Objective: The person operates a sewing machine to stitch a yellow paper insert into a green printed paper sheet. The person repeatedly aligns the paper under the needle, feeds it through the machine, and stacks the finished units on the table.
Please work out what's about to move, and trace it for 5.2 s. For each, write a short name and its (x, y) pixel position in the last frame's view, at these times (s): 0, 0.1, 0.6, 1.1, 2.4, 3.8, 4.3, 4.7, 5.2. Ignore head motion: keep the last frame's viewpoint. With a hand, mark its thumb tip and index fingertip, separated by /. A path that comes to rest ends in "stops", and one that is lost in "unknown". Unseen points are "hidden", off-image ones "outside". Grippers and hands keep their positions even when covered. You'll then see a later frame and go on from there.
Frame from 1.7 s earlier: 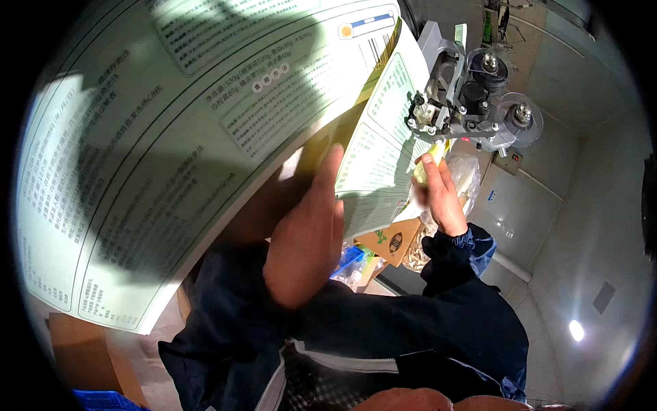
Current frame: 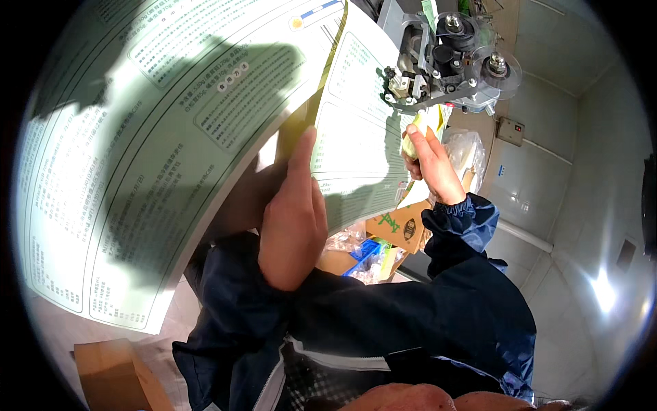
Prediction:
green printed label sheet: (361, 127) (360, 127) (352, 131) (344, 128) (340, 129) (353, 127) (370, 133) stops
machine lever with yellow handle: (415, 137) (414, 135) (409, 137) (407, 135) (407, 137) (409, 137) (411, 133) (435, 135) (436, 133)
left hand: (314, 180)/(307, 135) (313, 181)/(306, 136) (314, 191)/(309, 138) (324, 188)/(306, 137) (307, 193)/(301, 137) (308, 200)/(292, 150) (308, 184)/(291, 140) (302, 190)/(287, 147) (301, 187)/(285, 145)
right hand: (410, 128)/(404, 138) (410, 127)/(405, 138) (415, 126)/(407, 137) (416, 126)/(409, 137) (415, 126)/(406, 140) (402, 133)/(401, 145) (397, 124)/(403, 135) (422, 127)/(418, 134) (420, 126)/(414, 132)

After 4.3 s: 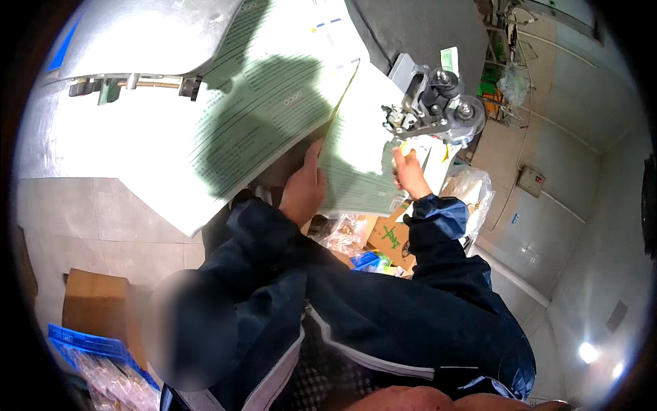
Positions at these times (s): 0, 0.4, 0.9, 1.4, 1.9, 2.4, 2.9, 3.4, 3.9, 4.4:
green printed label sheet: (366, 147) (363, 148) (366, 147) (356, 159) (351, 161) (348, 158) (349, 155) stops
machine lever with yellow handle: (400, 154) (413, 156) stops
left hand: (322, 171)/(317, 142) (317, 175)/(314, 146) (317, 172)/(313, 144) (294, 181)/(297, 152) (280, 176)/(278, 145) stops
right hand: (395, 147)/(401, 157) (410, 151)/(410, 157) (409, 151)/(407, 155) (407, 178)/(398, 181) (383, 197)/(379, 196) (389, 198)/(389, 198) (389, 197)/(386, 196) stops

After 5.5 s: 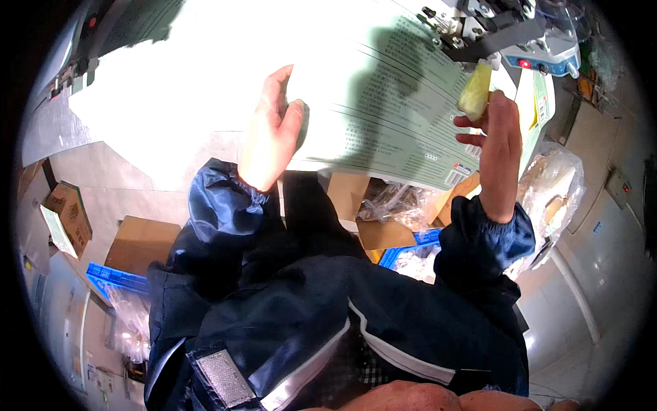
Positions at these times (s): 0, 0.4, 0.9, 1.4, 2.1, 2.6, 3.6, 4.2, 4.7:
green printed label sheet: (395, 92) (381, 84) (376, 75) (366, 71) (367, 66) (365, 63) (356, 48) (379, 68) (394, 71)
machine lever with yellow handle: (475, 92) (468, 89) (461, 92) (459, 91) (455, 89) (459, 92) (452, 88) (456, 95) (450, 81)
left hand: (296, 104)/(290, 69) (298, 107)/(300, 75) (302, 111)/(301, 80) (304, 111)/(303, 80) (304, 115)/(305, 81) (311, 124)/(313, 84) (313, 120)/(312, 76) (314, 121)/(306, 82) (316, 99)/(312, 65)
right hand: (498, 96)/(480, 96) (467, 82)/(462, 98) (456, 89)/(455, 102) (456, 87)/(457, 97) (454, 85)/(456, 98) (461, 91)/(459, 101) (461, 89)/(461, 99) (444, 100)/(457, 113) (442, 79)/(452, 91)

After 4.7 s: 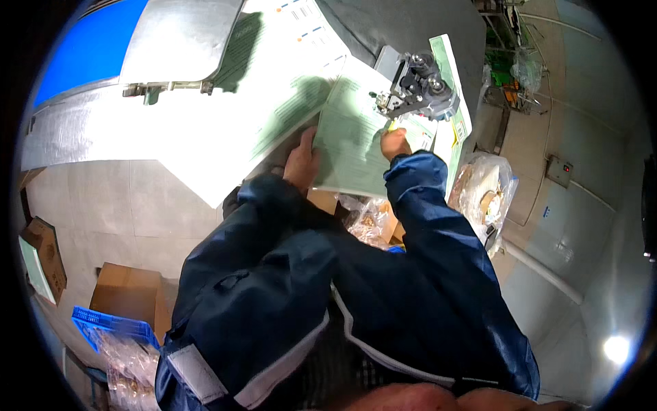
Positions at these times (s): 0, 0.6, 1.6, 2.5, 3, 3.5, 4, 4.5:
green printed label sheet: (361, 129) (361, 136) (349, 146) (352, 149) (352, 149) (351, 149) (354, 151) (356, 143)
machine lever with yellow handle: (391, 129) (407, 134) stops
left hand: (317, 148)/(314, 127) (320, 153)/(315, 131) (287, 168)/(283, 145) (280, 157)/(270, 144) (278, 159)/(271, 148) (276, 158)/(269, 148) (278, 160)/(272, 150) (288, 143)/(282, 137)
right hand: (386, 128)/(393, 134) (403, 134)/(409, 142) (380, 171)/(394, 160) (403, 171)/(412, 168) (403, 180)/(411, 176) (401, 184)/(403, 184) (406, 185)/(403, 186) (410, 172)/(407, 174)

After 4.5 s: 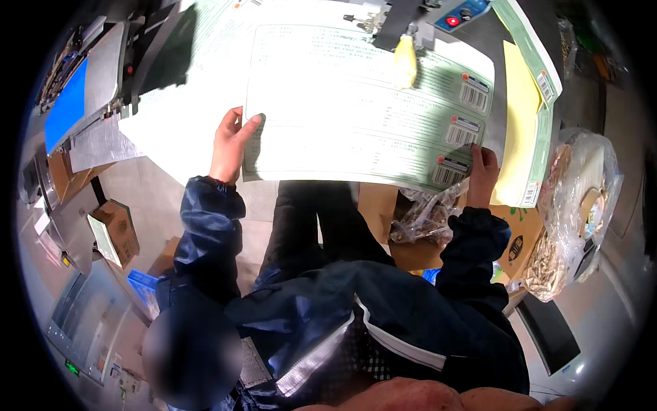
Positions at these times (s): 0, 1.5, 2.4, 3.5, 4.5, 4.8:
green printed label sheet: (370, 103) (330, 87) (314, 88) (330, 82) (317, 86) (326, 85)
machine lever with yellow handle: (406, 63) (404, 73) (403, 78) (426, 83) (414, 69) (413, 70)
left hand: (257, 117)/(257, 111) (274, 117)/(272, 109) (272, 116)/(271, 108) (277, 111)/(276, 102) (271, 114)/(270, 108) (273, 114)/(270, 107)
right hand: (476, 147)/(474, 151) (404, 71)/(414, 83) (410, 71)/(413, 81) (426, 78)/(429, 95) (416, 68)/(420, 81) (409, 64)/(421, 72)

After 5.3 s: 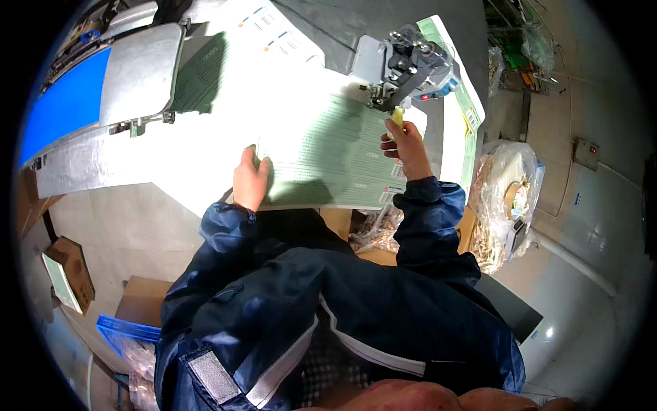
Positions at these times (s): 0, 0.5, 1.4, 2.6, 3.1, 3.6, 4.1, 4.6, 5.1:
green printed label sheet: (335, 142) (331, 153) (340, 154) (343, 157) (340, 155) (340, 153) (347, 147) (336, 138) (327, 138)
left hand: (265, 159)/(255, 147) (249, 180)/(237, 163) (258, 177)/(254, 158) (266, 188)/(257, 185) (259, 184)/(250, 182) (263, 186)/(254, 183) (309, 167)/(319, 146) (317, 171)/(319, 147) (316, 170)/(318, 148)
right hand: (390, 122)/(392, 128) (408, 140)/(407, 145) (401, 180)/(396, 183) (390, 186)/(387, 189) (388, 185)/(385, 188) (386, 178)/(386, 179) (404, 153)/(415, 148) (406, 158)/(416, 152) (398, 158)/(410, 150)

